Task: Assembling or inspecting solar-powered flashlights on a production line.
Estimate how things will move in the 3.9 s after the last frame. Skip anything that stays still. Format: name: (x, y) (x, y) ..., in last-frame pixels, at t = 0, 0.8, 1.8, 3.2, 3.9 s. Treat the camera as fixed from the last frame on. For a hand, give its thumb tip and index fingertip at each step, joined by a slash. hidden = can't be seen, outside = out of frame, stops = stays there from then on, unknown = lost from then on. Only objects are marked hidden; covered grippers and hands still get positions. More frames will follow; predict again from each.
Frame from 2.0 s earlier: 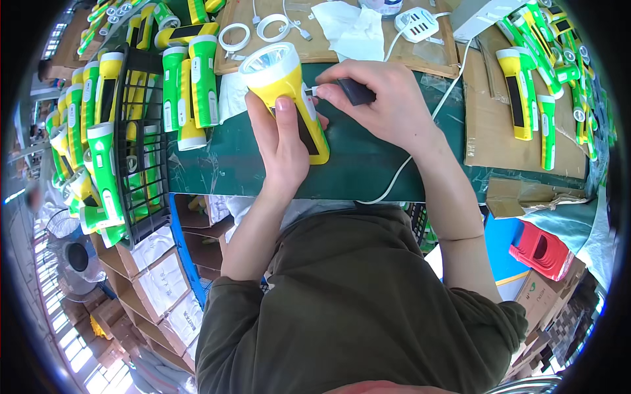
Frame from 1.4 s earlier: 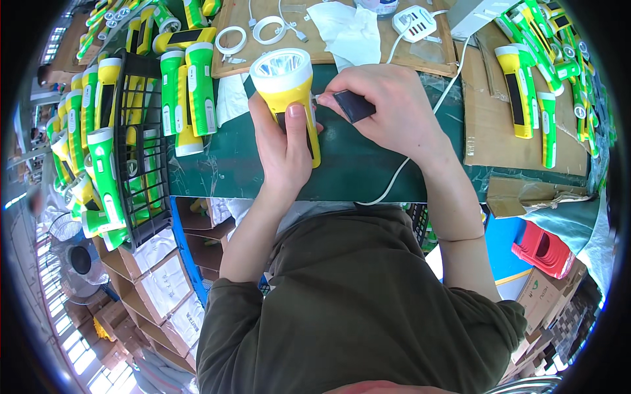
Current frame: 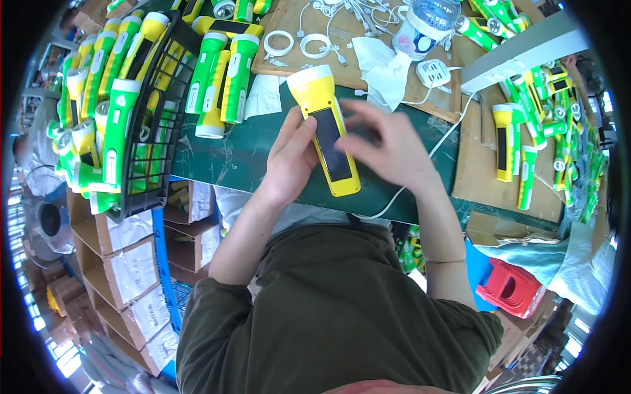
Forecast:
green and yellow solar flashlight: (325, 133) (509, 132) (514, 138) stops
green and yellow solar flashlight: hidden hidden outside (310, 132) (307, 142)
flat dark scraper tool: hidden hidden (497, 169) (412, 136) (370, 141)
left hand: (300, 112)/(329, 105) (327, 193)/(328, 178) outside (301, 106)/(321, 106) (302, 112)/(320, 117)
right hand: (340, 143)/(344, 109) (498, 153)/(511, 153) (488, 164)/(503, 142) (400, 135)/(401, 124) (366, 146)/(364, 133)

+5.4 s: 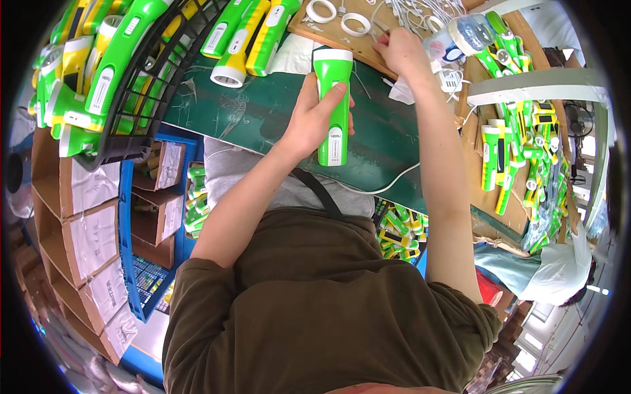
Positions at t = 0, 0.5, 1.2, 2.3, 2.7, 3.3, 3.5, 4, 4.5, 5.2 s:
green and yellow solar flashlight: (333, 106) (328, 99) (324, 102) (340, 104) (336, 105) (340, 102) (341, 101) (335, 64) (520, 183) (525, 187)
flat dark scraper tool: hidden (396, 71) (399, 86) (390, 98) (389, 101) (389, 99) (385, 96) (367, 110) (512, 205) (519, 198)
white USB charging cable: (377, 22) (380, 55) (367, 57) (379, 56) (380, 56) (380, 58) (380, 56) (380, 48) stops
left hand: (340, 84)/(340, 83) (308, 63)/(342, 86) (302, 69)/(335, 83) (348, 95)/(341, 72) (347, 104)/(327, 68) (345, 98)/(331, 61) (345, 99)/(331, 61) (328, 62)/(334, 43) outside outside
right hand: (374, 45)/(384, 45) (364, 75)/(362, 67) (396, 95)/(404, 82) (367, 95)/(375, 91) (366, 97)/(376, 94) (371, 98)/(381, 97) (368, 95)/(379, 93) (355, 114)/(368, 78) (505, 198)/(514, 202) (516, 188)/(523, 182)

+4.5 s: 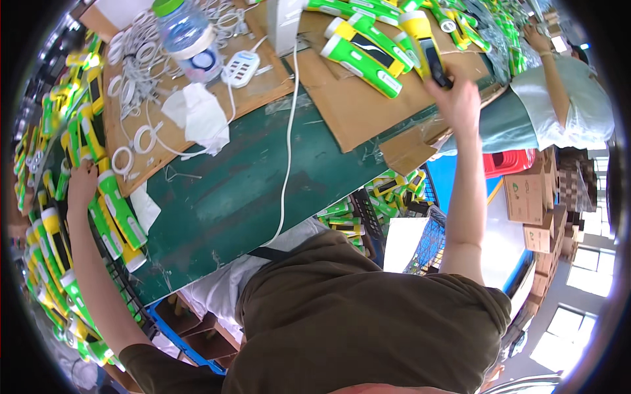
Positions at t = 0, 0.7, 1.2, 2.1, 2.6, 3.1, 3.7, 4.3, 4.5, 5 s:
green and yellow solar flashlight: (78, 185) (70, 183) (176, 181) (202, 208) (208, 192) (206, 195) (193, 207) (204, 202) (205, 202) (207, 206)
flat dark scraper tool: (441, 76) (442, 61) (284, 185) (243, 196) (222, 206) (260, 240) (198, 156) (225, 146) (223, 160) (224, 165)
white USB charging cable: (161, 143) (161, 143) (161, 143) (161, 143) (161, 143) (161, 143) (169, 151) (168, 175) stops
left hand: (93, 170)/(88, 159) (78, 158)/(71, 162) (172, 194)/(185, 165) (185, 192)/(217, 195) (194, 184)/(206, 174) (185, 189)/(207, 179) (167, 214)/(193, 182) (171, 210)/(194, 182) (180, 208)/(194, 185) (195, 209)/(190, 185)
right hand: (425, 79)/(440, 70) (429, 55)/(430, 42) (273, 195)/(260, 176) (228, 205)/(228, 185) (232, 208)/(232, 200) (255, 239)/(242, 229) (210, 152)/(200, 142) (208, 160)/(203, 154) (205, 179)/(203, 169) (206, 188)/(217, 171)

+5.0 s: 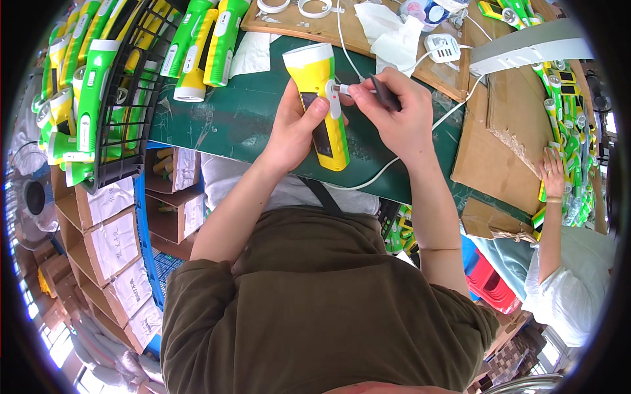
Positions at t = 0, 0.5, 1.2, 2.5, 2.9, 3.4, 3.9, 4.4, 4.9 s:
green and yellow solar flashlight: (319, 106) (317, 110) (320, 110) (528, 110) stops
green and yellow solar flashlight: (196, 57) (196, 57) (196, 57) (210, 47) (165, 69) (313, 82) (320, 82) (305, 102) (305, 89)
flat dark scraper tool: (385, 95) (383, 98) (371, 104) (512, 166) (487, 153) (350, 73) (366, 83) (349, 72) (343, 95)
white USB charging cable: (346, 54) (347, 53) (344, 48) (332, 41) stops
left hand: (324, 98)/(325, 77) (333, 103)/(323, 79) (306, 87)/(321, 85) (217, 73)/(196, 56) (158, 76)/(175, 60) (291, 72)/(298, 37) (304, 64)/(327, 61) (303, 72)/(325, 88) (296, 67)/(308, 71)
right hand: (351, 94)/(371, 91) (351, 99)/(368, 94) (348, 104)/(358, 91) (509, 158)/(507, 153) (481, 134)/(474, 122) (298, 90)/(323, 83) (329, 78)/(356, 82) (363, 69)/(361, 69) (328, 104)/(337, 95)

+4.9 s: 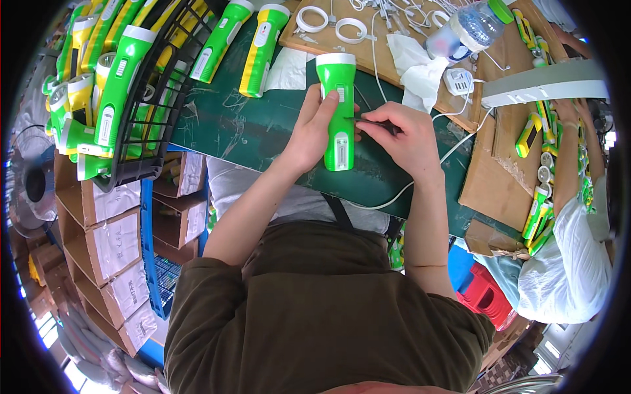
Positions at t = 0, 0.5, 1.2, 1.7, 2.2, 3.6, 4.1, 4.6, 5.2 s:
flat dark scraper tool: (375, 122) (377, 141) (369, 151) (377, 109) (366, 124) (384, 109) (372, 112) (363, 118) (364, 116)
left hand: (333, 90)/(341, 95) (345, 101)/(352, 99) (342, 99)/(346, 100) (345, 102)/(348, 100) (332, 96)/(346, 101) (326, 92)/(338, 95) (320, 90)/(344, 100) (326, 94)/(340, 100) (333, 97)/(342, 103)
right hand: (361, 129)/(369, 121) (359, 152)/(363, 142) (361, 163)/(360, 150) (370, 118)/(375, 110) (362, 131)/(368, 122) (367, 107)/(373, 99) (357, 114)/(366, 105) (349, 125)/(358, 112) (349, 124)/(359, 113)

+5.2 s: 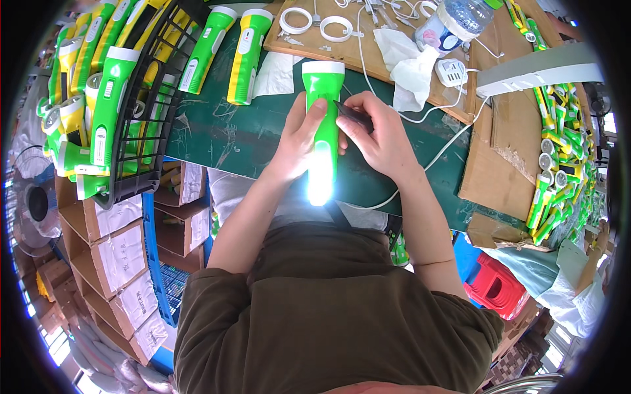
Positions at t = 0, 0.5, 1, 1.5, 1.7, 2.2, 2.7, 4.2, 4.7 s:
green and yellow solar flashlight: (322, 119) (325, 119) (326, 118) (322, 111) (322, 103) (326, 97) (310, 145) (324, 104) (323, 98)
flat dark scraper tool: (354, 115) (355, 115) (355, 112) (374, 96) (377, 90) (379, 84) (377, 97) (356, 110) (352, 119)
left hand: (321, 99)/(331, 103) (324, 101)/(332, 100) (327, 101)/(331, 100) (307, 83)/(339, 96) (306, 77)/(339, 85) (309, 70)/(342, 83) (309, 165)/(308, 123) (322, 99)/(329, 80) (303, 90)/(308, 64)
right hand: (340, 124)/(349, 112) (340, 121)/(351, 112) (338, 116)/(352, 118) (353, 96)/(359, 103) (358, 88)/(362, 96) (364, 81)/(365, 92) (361, 94)/(360, 102) (319, 142)/(347, 99) (333, 131)/(337, 104)

